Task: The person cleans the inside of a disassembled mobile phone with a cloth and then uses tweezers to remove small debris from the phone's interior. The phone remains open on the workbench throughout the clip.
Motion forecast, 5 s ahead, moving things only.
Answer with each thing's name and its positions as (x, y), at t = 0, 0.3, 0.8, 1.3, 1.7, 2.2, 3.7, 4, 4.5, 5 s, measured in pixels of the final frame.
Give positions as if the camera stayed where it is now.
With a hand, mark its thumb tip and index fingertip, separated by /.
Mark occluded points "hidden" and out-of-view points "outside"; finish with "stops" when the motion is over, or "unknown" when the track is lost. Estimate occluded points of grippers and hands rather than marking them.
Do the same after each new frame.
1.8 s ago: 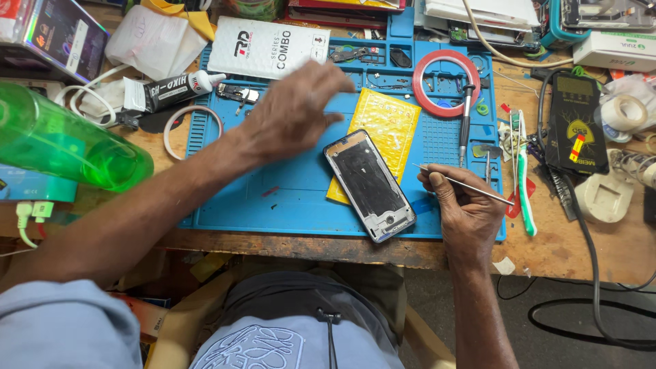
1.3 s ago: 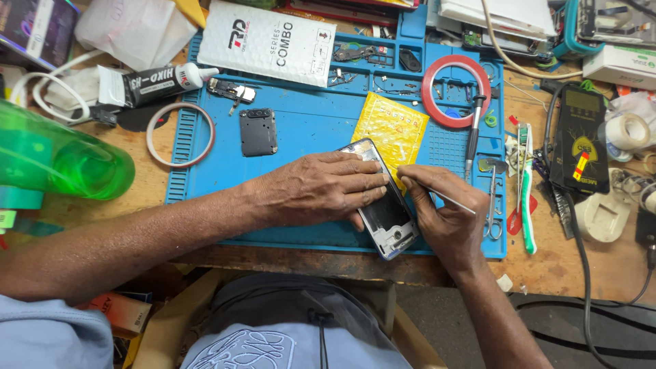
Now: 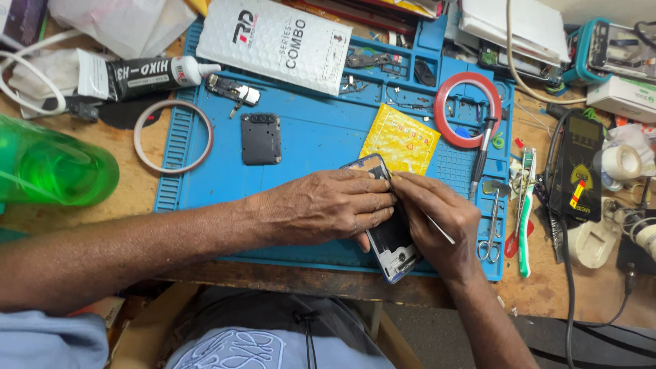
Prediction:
thin metal tweezers: (428, 218) (433, 223) (435, 219) (427, 209) (431, 219) (433, 221) (430, 214) (456, 196) (433, 187) (452, 192)
left hand: (365, 247)/(391, 208) (365, 245)/(391, 206) (365, 246)/(389, 207) (362, 251)/(386, 211) (362, 249)/(388, 209) (363, 248)/(388, 208) (361, 251)/(385, 211) (361, 247)/(385, 210) (363, 248)/(384, 206) (389, 165)/(385, 168)
right hand: (402, 191)/(398, 177) (402, 192)/(399, 178) (401, 191)/(400, 180) (399, 189)/(398, 178) (399, 189)/(398, 178) (401, 188)/(399, 178) (397, 190)/(398, 178) (420, 180)/(423, 162) (434, 212)/(433, 191) (440, 214)/(447, 192)

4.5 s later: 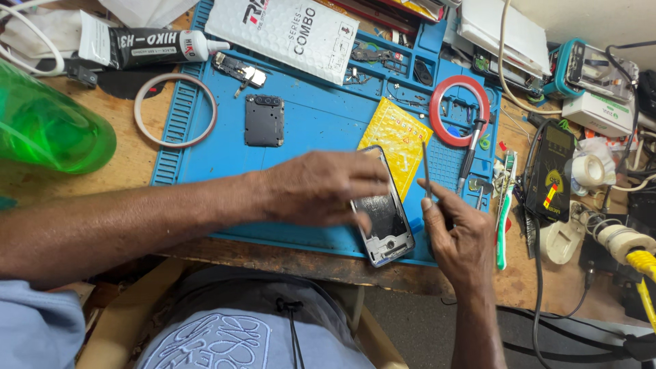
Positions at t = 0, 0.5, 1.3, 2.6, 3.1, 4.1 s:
disassembled smartphone: (380, 208) (376, 204) (374, 200) (374, 194) (377, 195) (385, 195)
thin metal tweezers: (426, 179) (444, 184) (448, 178) (411, 203) (416, 202) (444, 158)
left hand: (362, 231)/(383, 191) (387, 155)/(384, 158) (386, 151)/(381, 144) (379, 145)/(385, 141) (383, 136)/(384, 134) (350, 200)/(374, 178)
right hand: (427, 203)/(426, 183) (433, 204)/(440, 184) (436, 200)/(443, 180) (409, 217)/(411, 210) (414, 219)/(413, 211) (409, 154)/(417, 151)

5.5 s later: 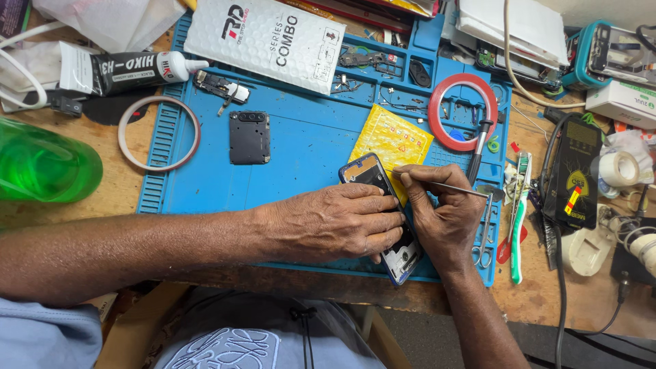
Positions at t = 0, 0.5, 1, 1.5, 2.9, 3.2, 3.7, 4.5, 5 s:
thin metal tweezers: (444, 186) (440, 192) (444, 184) (447, 180) (444, 177) (442, 179) (442, 178) (498, 191) (496, 186)
left hand: (377, 252)/(397, 229) (374, 253)/(395, 230) (373, 256)/(397, 231) (372, 256)/(396, 231) (373, 254)/(396, 231) (373, 252)/(396, 230) (373, 252)/(397, 230) (382, 183)/(382, 178) (394, 173)/(391, 165)
right hand: (406, 178)/(412, 176) (405, 179)/(410, 180) (407, 177)/(413, 176) (412, 175)/(416, 173) (411, 173)/(418, 172) (409, 174)/(416, 172) (409, 174)/(415, 172) (463, 170)/(476, 172) (458, 168)/(470, 170)

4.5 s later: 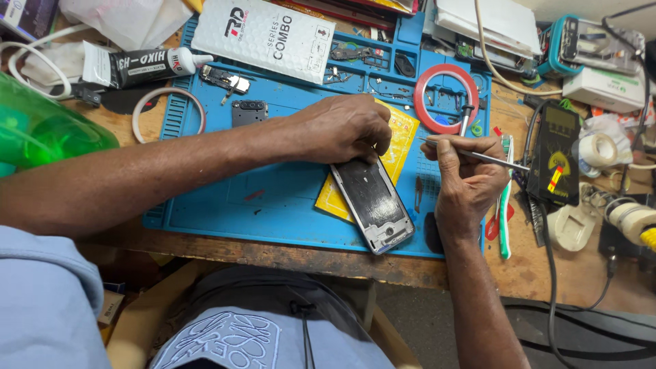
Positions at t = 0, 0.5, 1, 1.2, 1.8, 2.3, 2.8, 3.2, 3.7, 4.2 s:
disassembled smartphone: (370, 197) (375, 196) (377, 190) (372, 187) stops
thin metal tweezers: (477, 156) (476, 152) (436, 155) (426, 155) (429, 159) (432, 158) (420, 144) (420, 145) (424, 148) (410, 155)
left hand: (371, 158)/(372, 153) (382, 149)/(379, 142) (349, 230)/(383, 188) (361, 223)/(387, 196) stops
right hand: (444, 140)/(456, 141) (440, 138)/(451, 139) (399, 150)/(407, 149) (393, 152)/(399, 151) (395, 153)/(400, 153) (395, 150)/(401, 150) (387, 142)/(390, 141) (386, 139)/(392, 138) (391, 143)/(397, 141) (387, 150)/(388, 146)

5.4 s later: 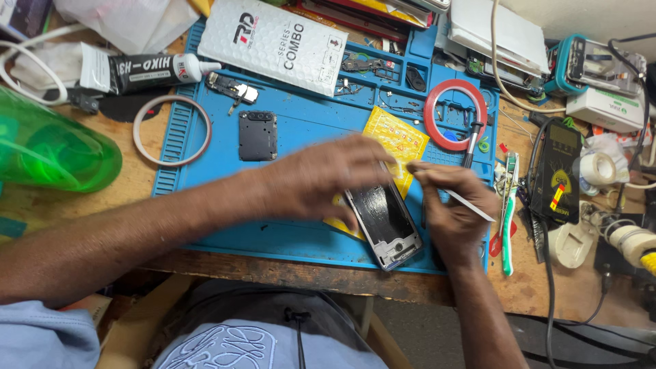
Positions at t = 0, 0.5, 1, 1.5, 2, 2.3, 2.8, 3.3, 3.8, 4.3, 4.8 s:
disassembled smartphone: (380, 211) (407, 187) (392, 180) (389, 181) (387, 181) stops
thin metal tweezers: (456, 197) (445, 217) (396, 197) (393, 200) (390, 199) (390, 197) (392, 193) (392, 193) (395, 189) stops
left hand: (349, 230)/(394, 182) (355, 230)/(372, 144) (354, 217)/(354, 135) (352, 219)/(349, 133) (353, 221)/(346, 134) (351, 224)/(347, 134) (350, 225)/(346, 135) (351, 225)/(346, 134) (350, 225)/(348, 139) stops
right hand: (422, 175)/(429, 174) (415, 196)/(419, 188) (364, 179)/(369, 173) (363, 183)/(366, 177) (359, 183)/(362, 178) (356, 183)/(358, 178) (360, 183)/(360, 176) (360, 185)/(359, 177) (360, 182)/(361, 175) (359, 188)/(359, 180) (362, 182)/(361, 176)

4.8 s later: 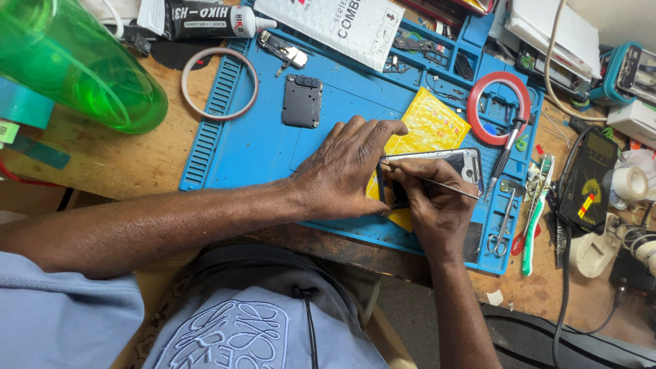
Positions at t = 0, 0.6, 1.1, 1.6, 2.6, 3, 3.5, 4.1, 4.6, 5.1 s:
disassembled smartphone: (430, 176) (431, 179) (431, 181) (429, 183) (429, 182) (430, 182) (430, 182) (430, 182) (419, 190) (417, 187)
thin metal tweezers: (436, 182) (435, 180) (434, 184) (438, 182) (436, 178) (434, 178) (436, 177) (437, 182) (455, 180) (454, 158)
left hand: (384, 212)/(402, 126) (384, 211)/(402, 128) (384, 213)/(402, 130) (383, 214)/(401, 129) (382, 213)/(401, 134) (381, 213)/(400, 134) (383, 211)/(402, 132) (383, 208)/(402, 131) (375, 192)/(410, 116) (373, 192)/(405, 105)
right hand: (401, 170)/(401, 164) (402, 168)/(402, 164) (401, 171)/(401, 167) (405, 170)/(406, 166) (401, 169)/(402, 166) (400, 171)/(401, 165) (399, 171)/(397, 169) (401, 174)/(400, 172) (416, 170)/(418, 163) (416, 148)/(419, 146)

